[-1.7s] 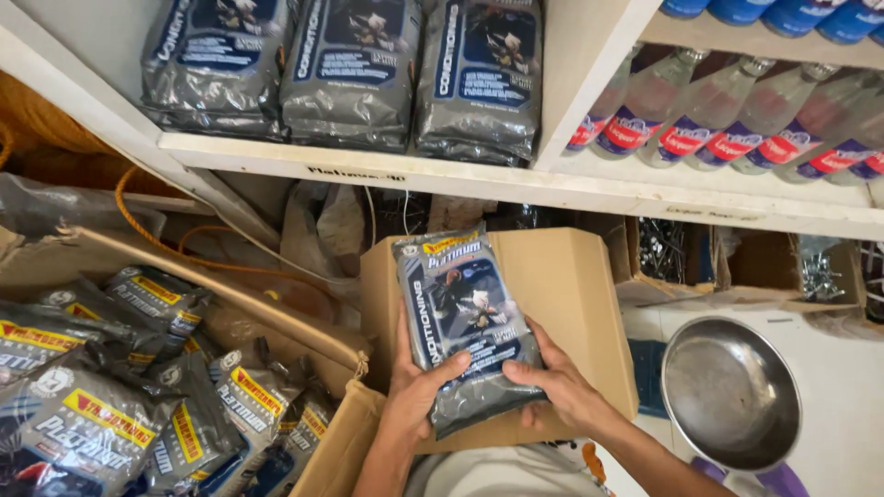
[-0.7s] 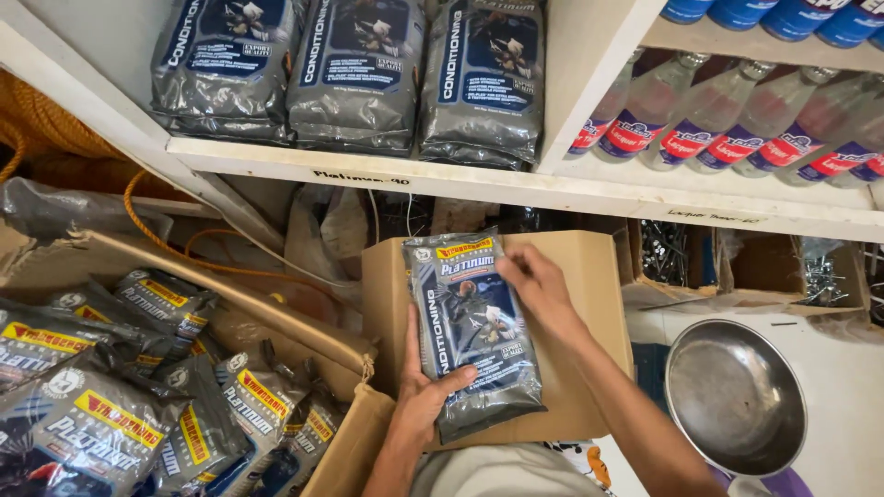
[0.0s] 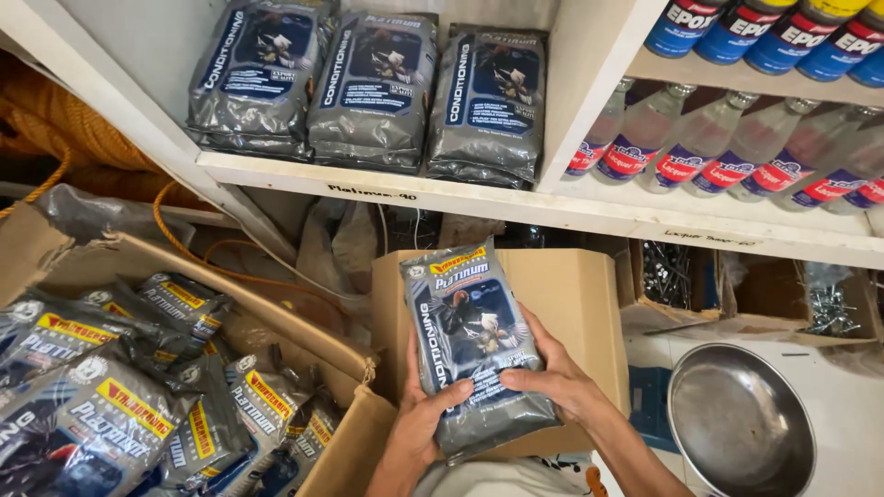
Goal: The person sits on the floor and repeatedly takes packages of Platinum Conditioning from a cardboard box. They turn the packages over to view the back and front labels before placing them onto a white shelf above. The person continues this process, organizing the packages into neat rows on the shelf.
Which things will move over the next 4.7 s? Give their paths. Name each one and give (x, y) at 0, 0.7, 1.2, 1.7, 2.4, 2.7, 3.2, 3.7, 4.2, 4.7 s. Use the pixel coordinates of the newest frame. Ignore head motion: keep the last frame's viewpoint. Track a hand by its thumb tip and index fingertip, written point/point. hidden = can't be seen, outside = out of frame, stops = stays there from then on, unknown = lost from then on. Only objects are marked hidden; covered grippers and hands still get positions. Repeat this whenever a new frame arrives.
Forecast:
grey Platinum Conditioning package: (474, 348) (437, 242) (451, 123) (474, 99) (489, 97) (493, 97) (495, 87) (494, 85) (483, 77) (483, 77)
left hand: (470, 389)/(424, 321) (436, 299)/(419, 244) (444, 141)/(426, 95) (462, 86)/(453, 52) (538, 77)/(527, 41) (539, 72)/(527, 36) (497, 142)/(479, 40) (464, 169)/(451, 85) (463, 199)/(446, 127) (417, 315)/(412, 263)
right hand: (502, 381)/(507, 305) (503, 331)/(526, 241) (482, 225)/(505, 178) (507, 187)/(511, 154) (503, 193)/(512, 159) (500, 185)/(508, 157) (510, 170)/(514, 142) (471, 160)/(471, 115) (470, 156)/(469, 112) (416, 278)/(404, 257)

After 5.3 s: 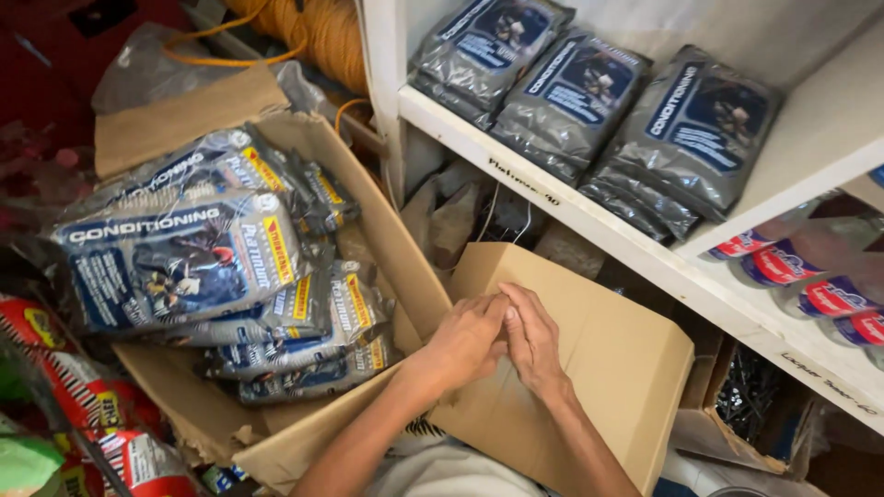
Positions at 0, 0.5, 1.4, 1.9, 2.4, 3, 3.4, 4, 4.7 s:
grey Platinum Conditioning package: (177, 262) (177, 262) (177, 262) (177, 262) (177, 262) (174, 267) (172, 263) (192, 268) (242, 278)
left hand: (498, 345)/(504, 302) (505, 351)/(503, 300) (413, 305)/(404, 275) (273, 319)/(241, 310) (221, 313)/(223, 299) (224, 312)/(221, 301) (220, 311)/(219, 301) (208, 314)/(222, 301) (245, 313)/(260, 278)
right hand: (509, 309)/(503, 286) (508, 314)/(506, 292) (548, 297)/(546, 286) (547, 298)/(543, 287) (541, 291)/(537, 281) (374, 250)/(371, 217) (283, 231)/(290, 169) (277, 253)/(293, 227) (370, 335)/(390, 318)

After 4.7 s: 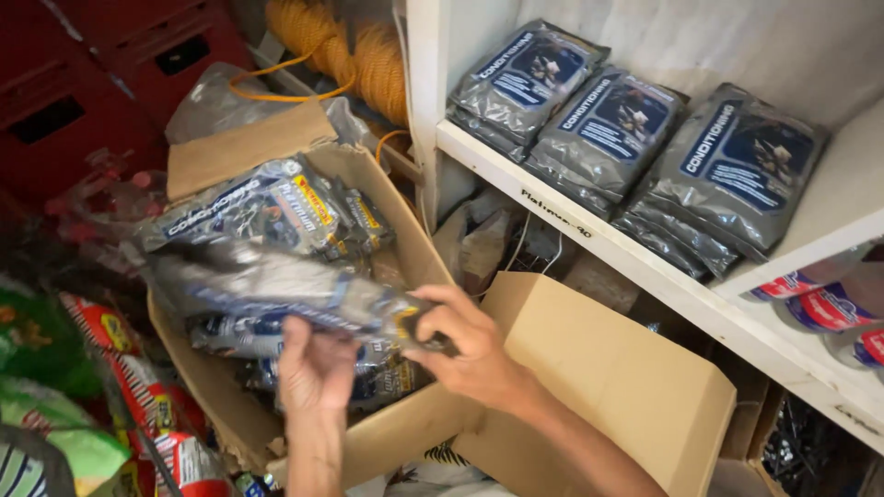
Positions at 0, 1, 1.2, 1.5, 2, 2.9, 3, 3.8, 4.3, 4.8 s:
grey Platinum Conditioning package: (293, 293) (550, 303) (584, 328) (608, 351) (621, 356) (661, 372) (671, 371) (650, 390) (618, 371) (570, 386)
left hand: (292, 326)/(304, 295) (539, 314)/(518, 278) (587, 347)/(556, 288) (611, 375)/(572, 298) (632, 383)/(583, 298) (584, 296)/(629, 314) (597, 294)/(639, 320) (585, 304)/(599, 342) (558, 289)/(568, 343) (502, 342)/(535, 340)
right hand: (406, 351)/(425, 335) (639, 284)/(590, 255) (661, 280)/(607, 271) (687, 307)/(650, 290) (706, 318)/(644, 307) (750, 355)/(660, 329) (766, 355)/(670, 326) (686, 399)/(644, 359) (684, 375)/(637, 348) (626, 389)/(596, 378)

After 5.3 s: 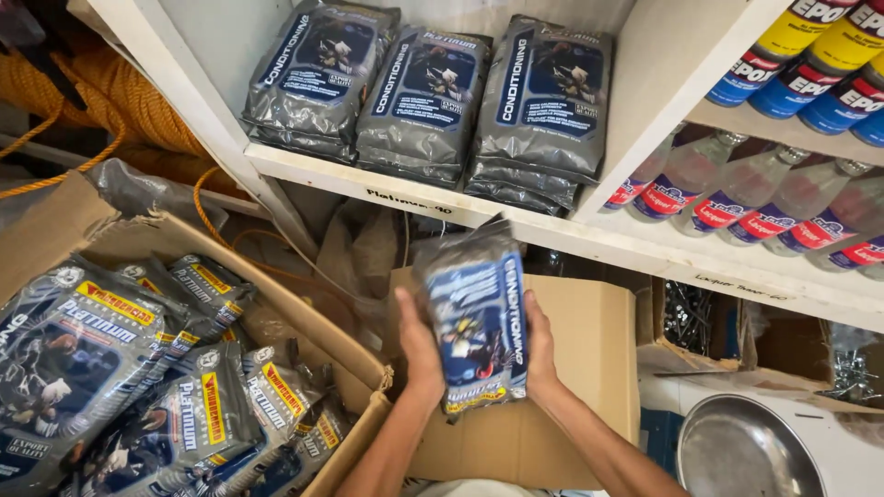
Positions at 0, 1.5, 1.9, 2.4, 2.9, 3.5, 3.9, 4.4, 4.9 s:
grey Platinum Conditioning package: (474, 320) (558, 295) (510, 316) (505, 325) (508, 322) (513, 317) (510, 312) (512, 309) (497, 309)
left hand: (396, 293)/(441, 287) (554, 337)/(538, 233) (531, 337)/(572, 271) (527, 353)/(574, 300) (538, 352)/(559, 317) (530, 312)/(516, 303) (536, 357)/(540, 318) (480, 349)/(502, 306) (472, 344)/(488, 305)
right hand: (531, 294)/(497, 300) (587, 328)/(636, 267) (583, 354)/(586, 298) (571, 354)/(574, 314) (565, 349)/(575, 320) (567, 337)/(574, 322) (565, 332)/(561, 309) (543, 341)/(550, 307) (518, 342)/(520, 305)

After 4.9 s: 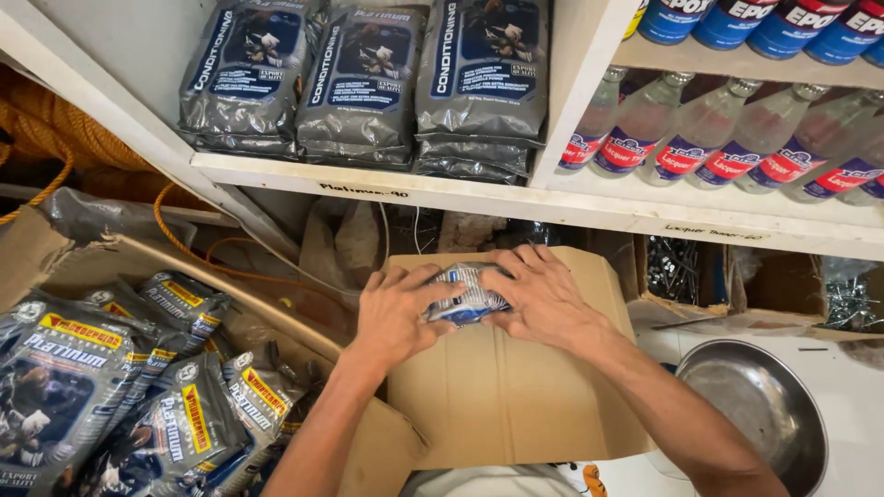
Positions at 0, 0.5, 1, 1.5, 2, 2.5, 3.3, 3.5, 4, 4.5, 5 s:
grey Platinum Conditioning package: (467, 293) (461, 298) (458, 298) (465, 297) (467, 300) (465, 300) (471, 295) (466, 282) (488, 295) (477, 300) (482, 306)
left hand: (447, 331)/(457, 290) (455, 298)/(438, 275) (430, 292)/(440, 266) (431, 332)/(434, 293) (415, 333)/(417, 304) (413, 300)/(391, 283) (396, 288)/(396, 280) (370, 255)/(354, 221) (454, 248)/(443, 224) (447, 253)/(442, 243) (464, 264)/(456, 243)
right hand: (491, 324)/(487, 286) (484, 323)/(473, 277) (473, 324)/(468, 279) (475, 324)/(475, 277) (477, 330)/(471, 281) (480, 328)/(474, 280) (481, 327)/(478, 274) (490, 319)/(500, 251) (505, 295)/(501, 263) (493, 283)/(496, 249) (509, 227)/(514, 237)

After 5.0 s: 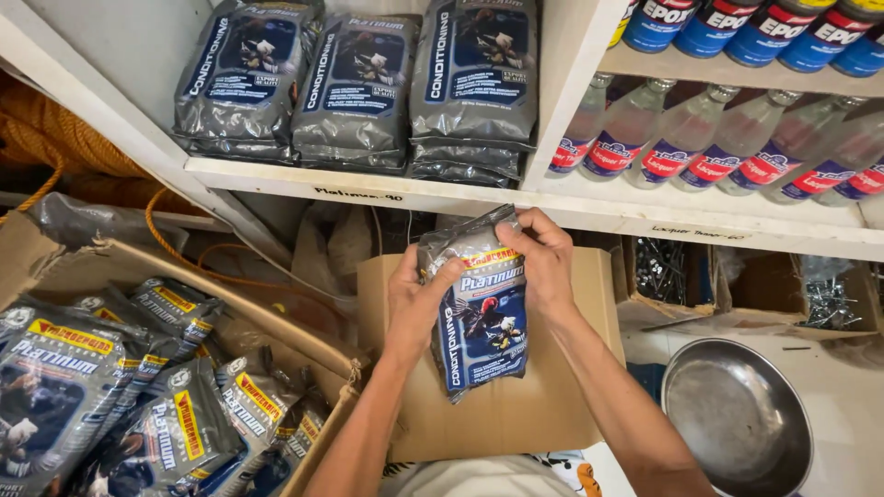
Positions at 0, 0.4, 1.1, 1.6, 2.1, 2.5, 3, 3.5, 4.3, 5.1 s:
grey Platinum Conditioning package: (477, 304) (477, 300) (476, 301) (491, 305) (489, 301) (479, 304) (478, 313) (483, 319) (477, 319) (473, 326)
left hand: (459, 263)/(450, 243) (461, 258)/(453, 246) (457, 253)/(454, 241) (433, 271)/(449, 261) (436, 272)/(425, 250) (448, 279)/(434, 253) (461, 300)/(452, 275) (467, 324)/(451, 293) (465, 342)/(432, 296) (451, 335)/(437, 314)
right hand: (502, 228)/(507, 237) (516, 220)/(513, 227) (502, 291)/(513, 233) (521, 284)/(501, 276) (515, 282)/(500, 273) (513, 273)/(493, 269) (493, 305)/(492, 280) (511, 341)/(506, 303) (512, 358)/(502, 326) (499, 365)/(497, 331)

